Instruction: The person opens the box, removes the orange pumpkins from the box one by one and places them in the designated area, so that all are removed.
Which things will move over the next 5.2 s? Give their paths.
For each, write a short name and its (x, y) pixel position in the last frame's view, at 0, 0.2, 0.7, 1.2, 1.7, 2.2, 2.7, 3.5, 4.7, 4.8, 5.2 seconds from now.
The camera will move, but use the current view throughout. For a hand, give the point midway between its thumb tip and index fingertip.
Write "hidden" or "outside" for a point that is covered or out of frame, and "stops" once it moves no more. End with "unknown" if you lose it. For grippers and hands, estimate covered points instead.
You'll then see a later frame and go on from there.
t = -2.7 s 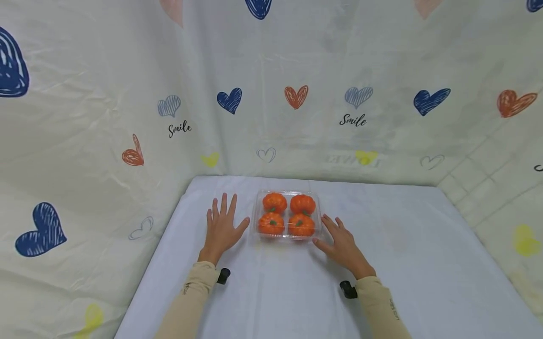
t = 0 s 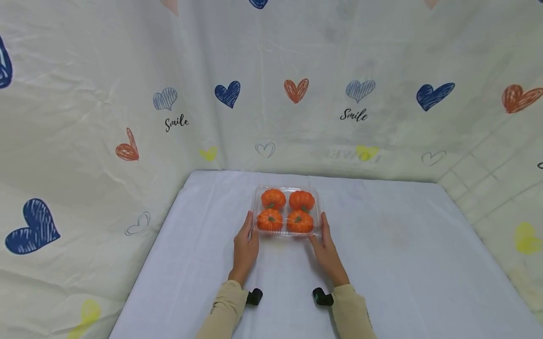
right hand: (323, 223) (326, 223) (326, 220) (329, 195) (330, 168) (329, 165) (330, 174) (329, 181) (300, 199) (300, 201) (303, 204)

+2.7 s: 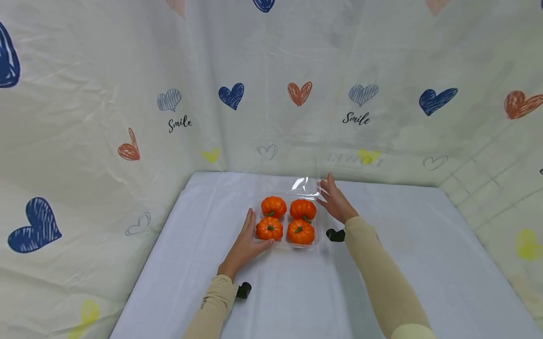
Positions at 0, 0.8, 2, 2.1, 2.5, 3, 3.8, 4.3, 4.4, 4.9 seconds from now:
small orange pumpkin: (303, 210) (303, 210) (303, 210) (302, 210) (302, 209) (303, 209) (302, 203) (308, 201) (309, 200) (317, 201)
right hand: (332, 177) (331, 184) (303, 202) (302, 204) (305, 207) (308, 207) (309, 197) (318, 192) (321, 191) (330, 191)

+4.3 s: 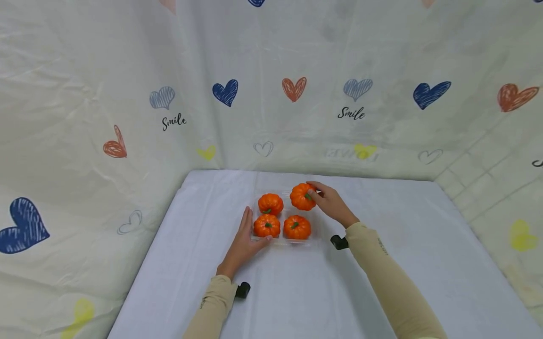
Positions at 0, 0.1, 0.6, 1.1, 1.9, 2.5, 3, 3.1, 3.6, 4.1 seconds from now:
small orange pumpkin: (303, 197) (305, 196) (312, 197) (317, 196) (332, 201) (335, 206) stops
right hand: (314, 188) (317, 187) (325, 187) (330, 186) (348, 191) (351, 198) (351, 201) (350, 202) (351, 202) (357, 198)

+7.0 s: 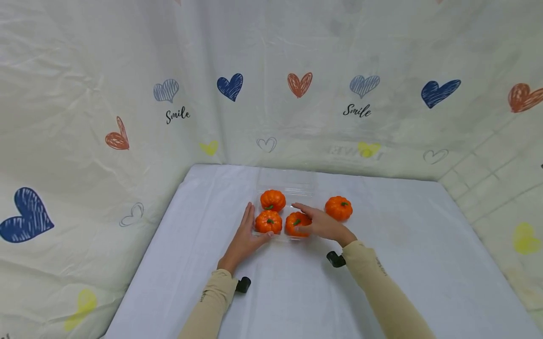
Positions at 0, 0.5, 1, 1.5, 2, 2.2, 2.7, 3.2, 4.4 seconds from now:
small orange pumpkin: (298, 224) (296, 224) (296, 223) (297, 220) (301, 217) (304, 216) (314, 216) (322, 214) (338, 221)
right hand: (300, 217) (300, 224) (301, 223) (300, 218) (306, 216) (308, 215) (318, 214) (326, 213) (345, 218)

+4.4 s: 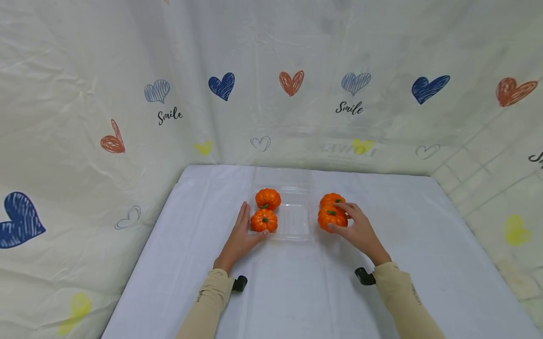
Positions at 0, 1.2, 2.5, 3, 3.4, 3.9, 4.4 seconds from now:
small orange pumpkin: (332, 218) (336, 227) stops
right hand: (339, 215) (343, 225) (345, 226) (347, 217) (344, 208) (333, 198) (323, 192)

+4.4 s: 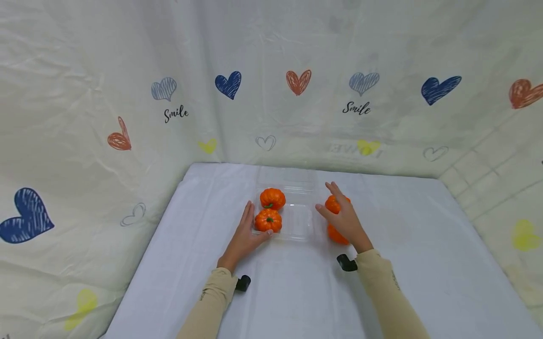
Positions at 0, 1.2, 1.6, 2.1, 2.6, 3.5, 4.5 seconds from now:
small orange pumpkin: (272, 199) (272, 199) (272, 199) (272, 199) (272, 198) (275, 194) (294, 191)
right hand: (329, 193) (295, 185) (287, 185) (277, 190) (276, 196) (282, 190) (304, 184)

